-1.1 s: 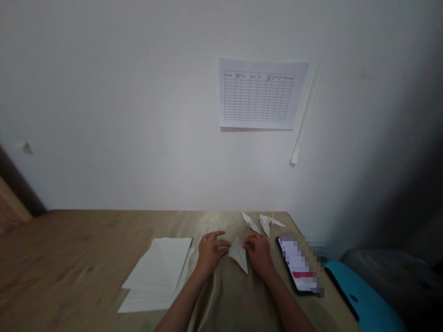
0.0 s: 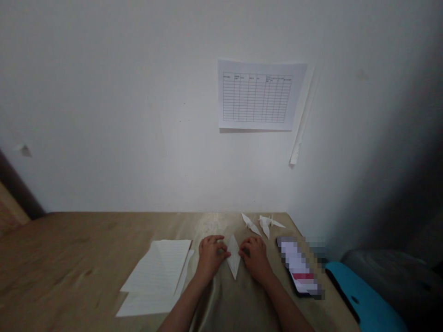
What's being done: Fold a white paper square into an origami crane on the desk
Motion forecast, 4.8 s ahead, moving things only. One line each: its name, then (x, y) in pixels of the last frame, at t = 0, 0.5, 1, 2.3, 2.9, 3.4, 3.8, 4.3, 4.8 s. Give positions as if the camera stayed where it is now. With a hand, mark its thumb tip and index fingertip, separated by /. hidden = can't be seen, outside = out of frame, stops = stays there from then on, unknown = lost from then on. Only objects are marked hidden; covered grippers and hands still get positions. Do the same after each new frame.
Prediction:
right hand: (241, 253)/(239, 253) (241, 253)/(239, 252) (242, 252)/(240, 251) (243, 252)/(241, 250) (243, 251)/(238, 248) (241, 244)/(237, 241) (234, 256)/(231, 253) (237, 252)/(234, 254) (234, 253)/(235, 252)

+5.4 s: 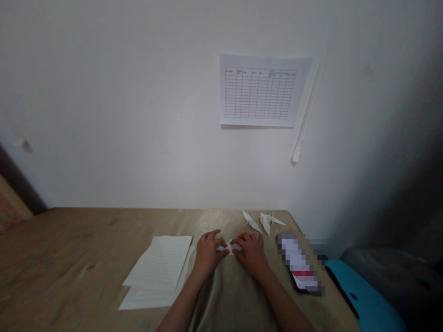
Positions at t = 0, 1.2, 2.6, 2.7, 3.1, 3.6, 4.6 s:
left hand: (225, 253)/(225, 248) (219, 253)/(220, 252) (227, 258)/(223, 238) (225, 257)/(221, 238) (224, 253)/(222, 231) (233, 255)/(233, 238) (232, 247)/(230, 233)
right hand: (235, 251)/(230, 244) (236, 249)/(230, 244) (237, 247)/(240, 244) (237, 247)/(240, 244) (238, 247)/(241, 244) (238, 249)/(236, 248) (239, 248)/(237, 249)

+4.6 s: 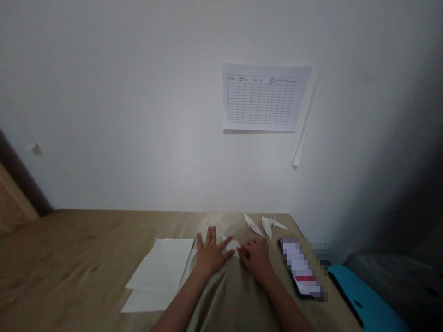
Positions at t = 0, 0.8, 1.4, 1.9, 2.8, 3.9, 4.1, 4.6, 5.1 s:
left hand: (234, 251)/(231, 236) (223, 245)/(226, 240) (225, 238)/(226, 237) (226, 241)/(227, 238) (230, 254)/(234, 248) (229, 260)/(232, 254) (229, 264)/(232, 253) (231, 272)/(233, 258) (230, 266)/(231, 263)
right hand: (240, 251)/(238, 252) (244, 251)/(242, 245) (245, 244)/(243, 246) (239, 255)/(235, 253) (245, 260)/(235, 244) (244, 255)/(237, 258) (242, 257)/(238, 258) (248, 262)/(235, 255) (247, 262)/(236, 256)

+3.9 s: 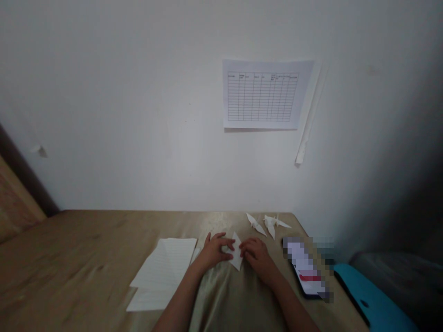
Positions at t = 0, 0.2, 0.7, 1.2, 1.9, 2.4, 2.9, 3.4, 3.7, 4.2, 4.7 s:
left hand: (232, 259)/(235, 253) (232, 264)/(234, 253) (234, 271)/(236, 257) (233, 266)/(235, 262) (232, 255)/(236, 249) (232, 246)/(234, 246) (232, 262)/(234, 246) (233, 254)/(234, 251) (234, 252)/(235, 251) (231, 259)/(234, 253) (232, 254)/(235, 252)
right hand: (247, 255)/(240, 257) (245, 256)/(241, 257) (251, 261)/(238, 255) (250, 261)/(239, 255) (239, 263)/(240, 255) (244, 256)/(240, 254) (250, 259)/(241, 251) (246, 251)/(243, 250) (245, 252)/(242, 252) (249, 257)/(240, 255) (245, 254)/(240, 254)

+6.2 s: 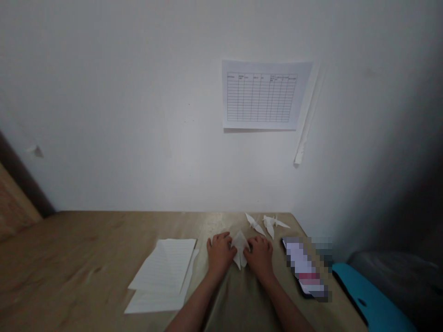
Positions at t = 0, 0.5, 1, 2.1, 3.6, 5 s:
left hand: (233, 248)/(234, 243) (236, 247)/(236, 241) (233, 247)/(236, 238) (235, 250)/(236, 243) (237, 258)/(234, 244) (241, 267)/(236, 242)

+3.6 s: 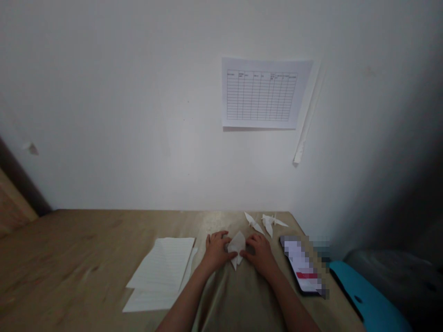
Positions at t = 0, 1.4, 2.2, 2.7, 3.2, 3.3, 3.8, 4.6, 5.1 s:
white folded origami paper: (237, 248) (237, 249) (233, 256) stops
left hand: (235, 256)/(233, 242) (240, 266)/(234, 241) (234, 237)/(235, 235) (236, 243)/(234, 241) (235, 241)/(235, 241) (235, 241)/(234, 239) (237, 241)/(235, 242) (238, 244)/(240, 244) (236, 240)/(236, 239)

